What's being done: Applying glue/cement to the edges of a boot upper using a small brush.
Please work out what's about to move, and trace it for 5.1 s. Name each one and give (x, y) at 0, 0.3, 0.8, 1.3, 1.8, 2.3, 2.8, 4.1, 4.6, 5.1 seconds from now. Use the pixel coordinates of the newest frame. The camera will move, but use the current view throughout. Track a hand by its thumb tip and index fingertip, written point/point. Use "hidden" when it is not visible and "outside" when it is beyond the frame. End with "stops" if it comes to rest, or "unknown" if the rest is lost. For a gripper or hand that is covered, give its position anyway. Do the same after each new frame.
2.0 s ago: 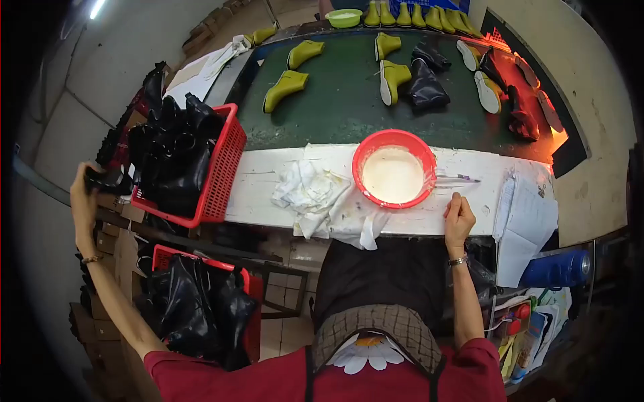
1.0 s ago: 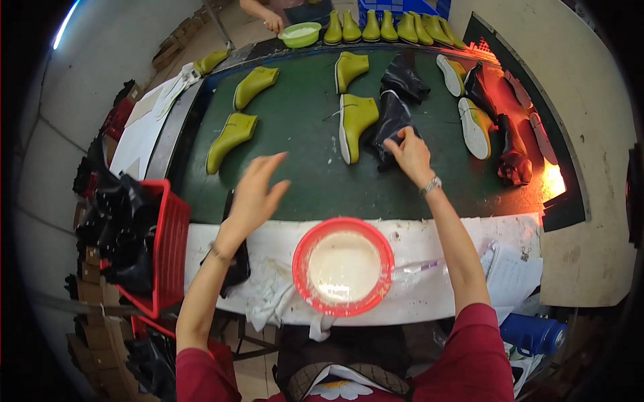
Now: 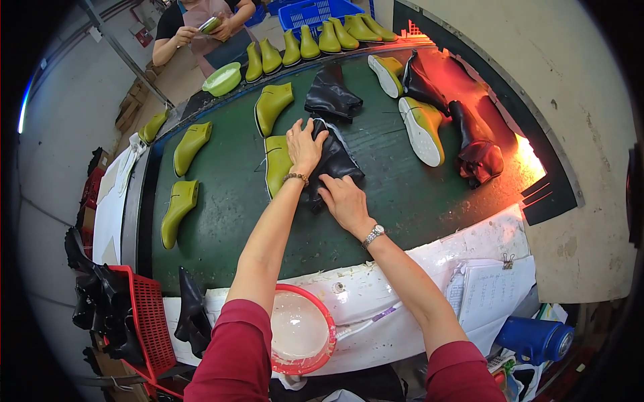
white and purple toothbrush: (369, 321) (369, 321) (369, 321) (369, 321) (377, 307) (332, 279) (259, 320) (275, 353) (306, 329) (306, 328)
black leather boot upper: (191, 315) (191, 315) (191, 315) (191, 315) (191, 315) (200, 307) (203, 306) outside (238, 382) (246, 381)
left hand: (325, 132)/(310, 119) (326, 131)/(320, 113) (299, 146)/(307, 120) (251, 335)/(243, 325) (224, 350)/(226, 356) (225, 312)/(188, 270) (200, 298)/(181, 275) outside/(279, 388) (224, 385)/(225, 375) (227, 385)/(229, 366)

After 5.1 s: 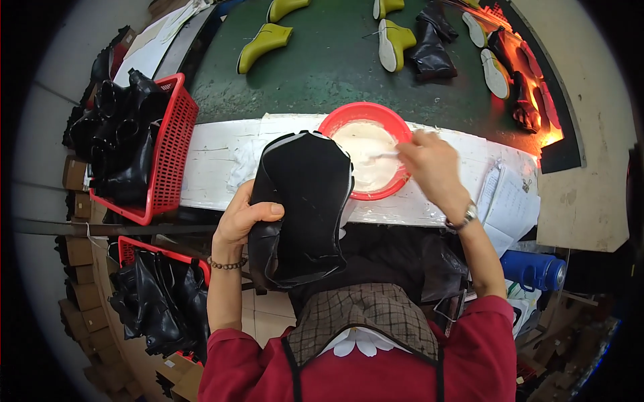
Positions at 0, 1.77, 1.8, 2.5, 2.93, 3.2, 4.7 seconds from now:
white and purple toothbrush: (388, 156) (389, 158) (389, 158) (416, 157) (377, 165) (413, 134) (372, 190)
black leather boot upper: (300, 209) (243, 144) (244, 144) (234, 139) (319, 140) (337, 157) (310, 119)
left hand: (278, 207)/(285, 185) (245, 141)/(226, 108) (247, 146)/(222, 109) (229, 192)/(217, 150) (305, 194)/(286, 145) (317, 215)/(295, 163) (295, 168)/(272, 124)
right hand: (403, 158)/(404, 153) (399, 154)/(399, 150) (398, 156)/(399, 153) (428, 168)/(428, 162) (389, 175)/(390, 162) (421, 146)/(424, 139) (386, 197)/(386, 184)

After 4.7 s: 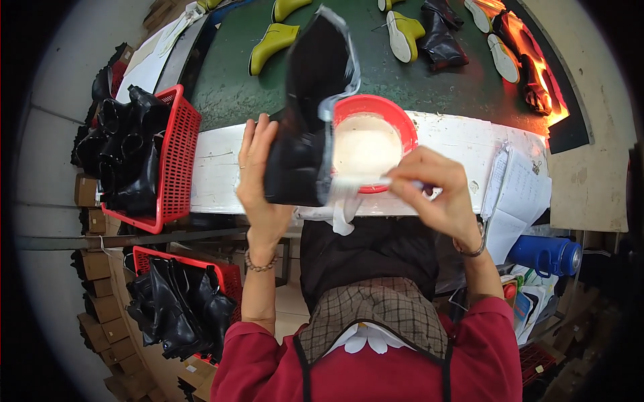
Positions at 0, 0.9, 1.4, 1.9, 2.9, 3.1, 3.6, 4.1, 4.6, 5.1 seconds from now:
white and purple toothbrush: (377, 183) (384, 132) (370, 127) (352, 120) (450, 122) (461, 126) (453, 117) stops
black leather boot upper: (309, 116) (303, 176) (348, 201) (368, 202) (329, 20) (340, 8) stops
black leather boot upper: hidden hidden hidden hidden hidden hidden hidden (122, 130) (84, 105) (139, 131)
left hand: (299, 166)/(272, 123) (251, 198)/(255, 173) (292, 214)/(304, 177) (313, 217)/(331, 185) (322, 32)/(317, 27) (346, 30)/(322, 26) (163, 56)/(163, 39) (124, 102)/(119, 100) (58, 95)/(51, 97) (105, 67)/(115, 58)
right hand: (393, 189)/(392, 176) (410, 139)/(410, 126) (394, 129)/(388, 118) (374, 120)/(369, 107) (451, 137)/(445, 136) (458, 137)/(452, 138) (454, 128)/(447, 131) stops

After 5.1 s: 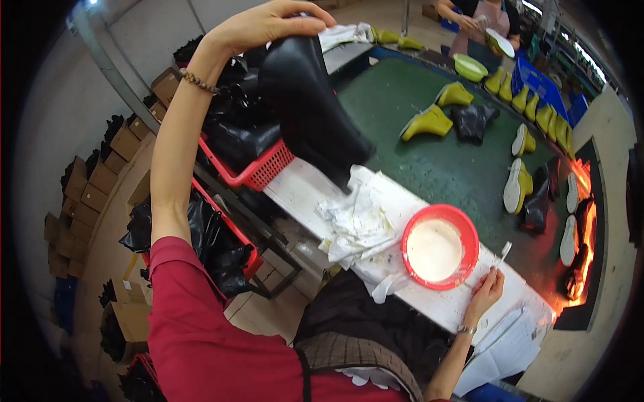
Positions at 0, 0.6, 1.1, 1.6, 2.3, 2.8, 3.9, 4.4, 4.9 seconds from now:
white and purple toothbrush: (499, 259) (462, 249) (467, 265) (469, 274) (471, 272) (456, 279) (472, 254) (453, 258) (467, 266)
black leather boot upper: (310, 109) (331, 195) (335, 191) (341, 183) (383, 313) (367, 297) (371, 248) (360, 190) (363, 185)
left hand: (320, 31)/(324, 30) (365, 155)/(372, 114) (352, 153)/(308, 129) (343, 173)/(350, 144) (409, 327)/(440, 287) (403, 293)/(401, 282) (404, 239)/(406, 233) (378, 173)/(368, 153) (331, 216)/(353, 178)
right hand: (495, 270)/(489, 270) (470, 256)/(473, 251) (473, 277)/(480, 269) (474, 286)/(475, 283) (442, 287)/(443, 286) (462, 284)/(466, 276) (474, 262)/(476, 253) (461, 260)/(463, 257) (474, 276)/(476, 275)

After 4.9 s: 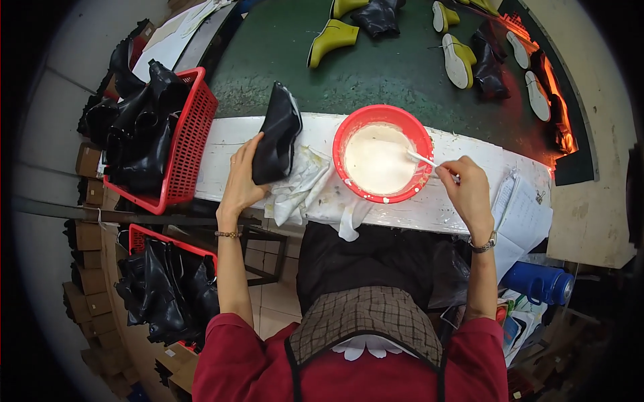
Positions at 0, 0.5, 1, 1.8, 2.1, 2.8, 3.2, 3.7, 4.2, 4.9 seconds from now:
white and purple toothbrush: (428, 162) (401, 164) (428, 145) (395, 194) (413, 153) (395, 157) (413, 163) (409, 160) (424, 167) (361, 149)
black leather boot upper: (277, 136) (309, 129) (352, 154) (344, 122) (295, 125) (310, 185) (293, 188) (316, 189) (322, 190) (368, 226)
left hand: (264, 183)/(262, 135) (280, 182)/(268, 137) (318, 198)/(271, 156) (317, 170)/(287, 125) (264, 177)/(256, 140) (256, 202)/(274, 173) (234, 211)/(250, 169) (262, 208)/(278, 170) (271, 212)/(289, 175) (318, 238)/(338, 212)
right hand: (441, 169)/(443, 166) (412, 174)/(413, 163) (434, 155)/(436, 147) (411, 200)/(416, 185) (425, 155)/(427, 151) (415, 156)/(415, 139) (423, 168)/(424, 156) (429, 161)/(426, 150) (439, 166)/(440, 154) (383, 150)/(377, 134)

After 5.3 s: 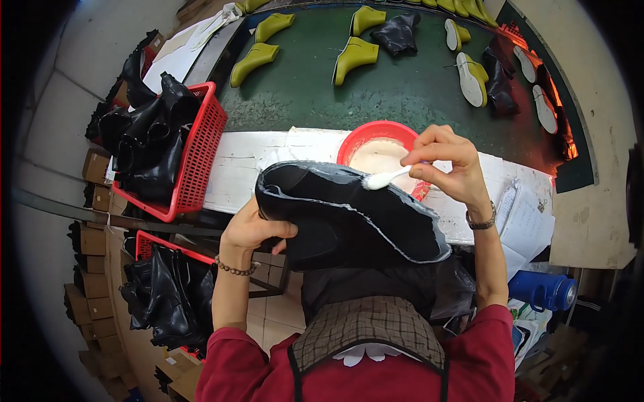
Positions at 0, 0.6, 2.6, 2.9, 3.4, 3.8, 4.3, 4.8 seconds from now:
white and purple toothbrush: (397, 173) (368, 151) (473, 153) (472, 151) (476, 157) (473, 154) stops
black leather boot upper: (344, 216) (359, 218) (413, 90) stops
black leather boot upper: hidden hidden (130, 57) (215, 172) (235, 129) (207, 151) stops
left hand: (292, 231)/(305, 194) (309, 228)/(322, 195) (82, 110)/(84, 84) (239, 122)/(241, 120) (281, 104)/(291, 95) (280, 103)/(287, 79) (395, 135)/(390, 136) unknown
right hand: (410, 177)/(408, 163) (391, 158)/(384, 149) (470, 164)/(466, 162) (469, 164)/(465, 162) (475, 169)/(469, 172) stops

